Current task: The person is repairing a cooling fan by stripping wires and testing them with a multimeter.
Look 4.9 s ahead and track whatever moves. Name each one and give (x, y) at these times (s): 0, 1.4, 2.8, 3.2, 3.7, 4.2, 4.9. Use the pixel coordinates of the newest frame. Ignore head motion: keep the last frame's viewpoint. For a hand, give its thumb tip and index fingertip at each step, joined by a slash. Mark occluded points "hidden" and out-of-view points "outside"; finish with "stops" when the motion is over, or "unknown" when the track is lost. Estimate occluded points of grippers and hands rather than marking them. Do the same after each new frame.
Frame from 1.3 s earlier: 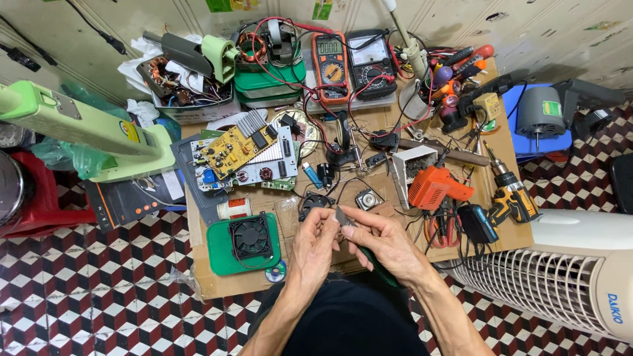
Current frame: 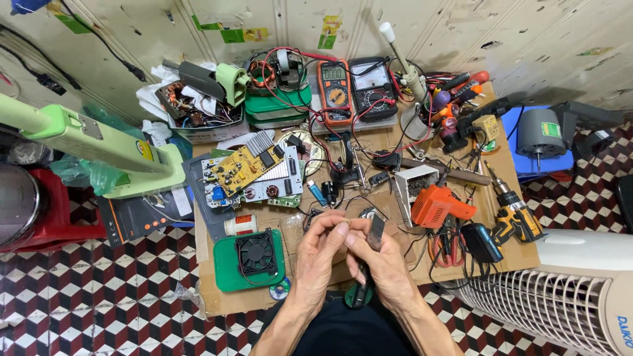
green-handled scissors: (367, 262) (368, 251) (363, 245) (363, 240) (360, 240) (399, 246) (383, 271)
left hand: (341, 229)/(345, 225) (323, 221)/(332, 226) (338, 229)/(342, 225) (338, 233)/(343, 227) (338, 233)/(342, 229) (351, 242)/(354, 239) (346, 226)/(351, 217)
right hand: (351, 239)/(343, 231) (346, 234)/(342, 236) (349, 243)/(350, 212) (348, 241)/(341, 221) (347, 240)/(340, 223) (382, 212)/(373, 200) (375, 277)/(370, 257)

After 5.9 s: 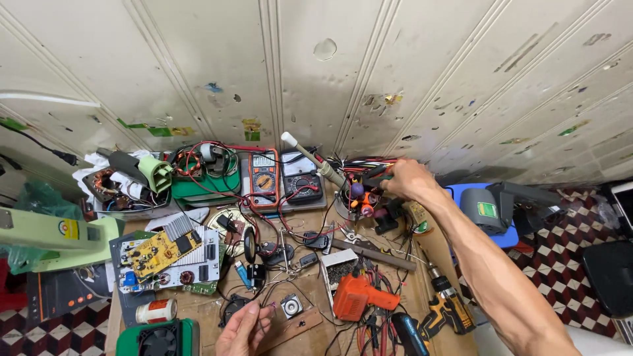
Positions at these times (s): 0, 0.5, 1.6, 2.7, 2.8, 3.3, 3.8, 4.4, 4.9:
thin black and red wire: (267, 309) (224, 352) outside outside outside outside outside outside outside
left hand: (255, 307)/(258, 305) (213, 353)/(213, 349) outside outside outside outside outside outside outside
right hand: (383, 185)/(388, 179) (381, 181)/(384, 171) (276, 331)/(281, 342) outside outside outside outside outside outside

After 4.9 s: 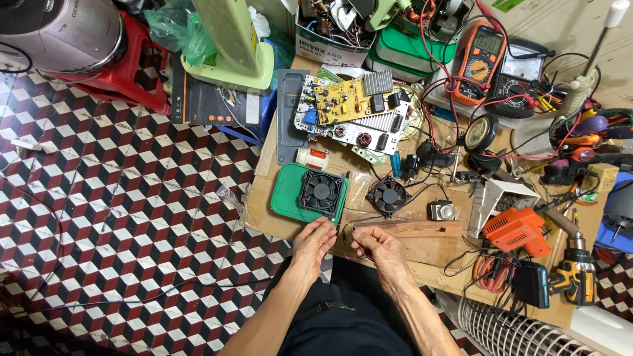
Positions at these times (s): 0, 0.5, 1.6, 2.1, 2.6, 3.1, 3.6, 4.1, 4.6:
thin black and red wire: (351, 237) (346, 226) stops
left hand: (327, 224)/(326, 219) (329, 218)/(330, 217) stops
right hand: (357, 234)/(355, 236) (351, 232)/(349, 234) (348, 231)/(347, 233) stops

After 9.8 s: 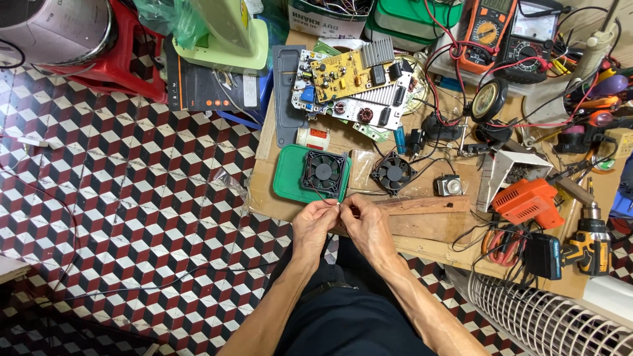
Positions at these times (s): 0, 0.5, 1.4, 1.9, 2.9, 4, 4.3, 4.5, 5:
small black cooling fan: (393, 173) (393, 173) (393, 173) (393, 173) (393, 169) (407, 172) (414, 172) stops
thin black and red wire: (340, 205) (341, 204) (341, 202) (423, 240) (497, 222) (474, 208) (445, 204) (436, 203) (441, 202)
left hand: (335, 208)/(336, 203) (336, 206)/(336, 202) (335, 206)/(334, 201) (315, 191)/(316, 192) (398, 187)/(373, 166) (383, 165)/(384, 157) (387, 199)/(386, 189) (386, 191)/(381, 187) (378, 181)/(386, 178)
right hand: (344, 205)/(344, 208) (346, 204)/(345, 208) (343, 201)/(343, 203) (451, 229)/(447, 229) (505, 215)/(497, 218) (486, 208)/(479, 212) (470, 195)/(463, 196) (460, 189)/(454, 193) (452, 191)/(446, 194)

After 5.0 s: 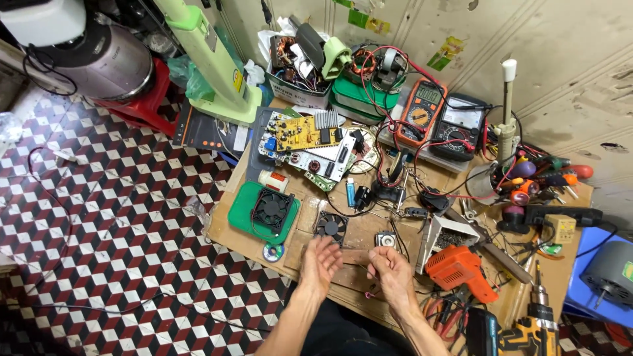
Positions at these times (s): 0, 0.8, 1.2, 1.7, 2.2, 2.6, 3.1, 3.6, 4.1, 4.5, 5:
thin black and red wire: (362, 263) (370, 264) (359, 247) (342, 249) (345, 253) (344, 253) (352, 253) (357, 257) (353, 256) (353, 257) (349, 252)
left hand: (318, 238)/(331, 238) (328, 198)/(307, 193) (330, 220)/(333, 219) (318, 228)/(320, 221) (321, 229)/(321, 222) (321, 233)/(319, 229) (331, 241)/(336, 240) stops
right hand: (372, 254)/(369, 256) (381, 260)/(379, 260) (367, 238)/(366, 230) (341, 244)/(343, 253) (344, 242)/(345, 255) (344, 245)/(341, 248) (355, 244)/(350, 245) (363, 240)/(358, 242) (358, 244)/(354, 241) (365, 248)/(360, 250) (350, 252)/(351, 258)

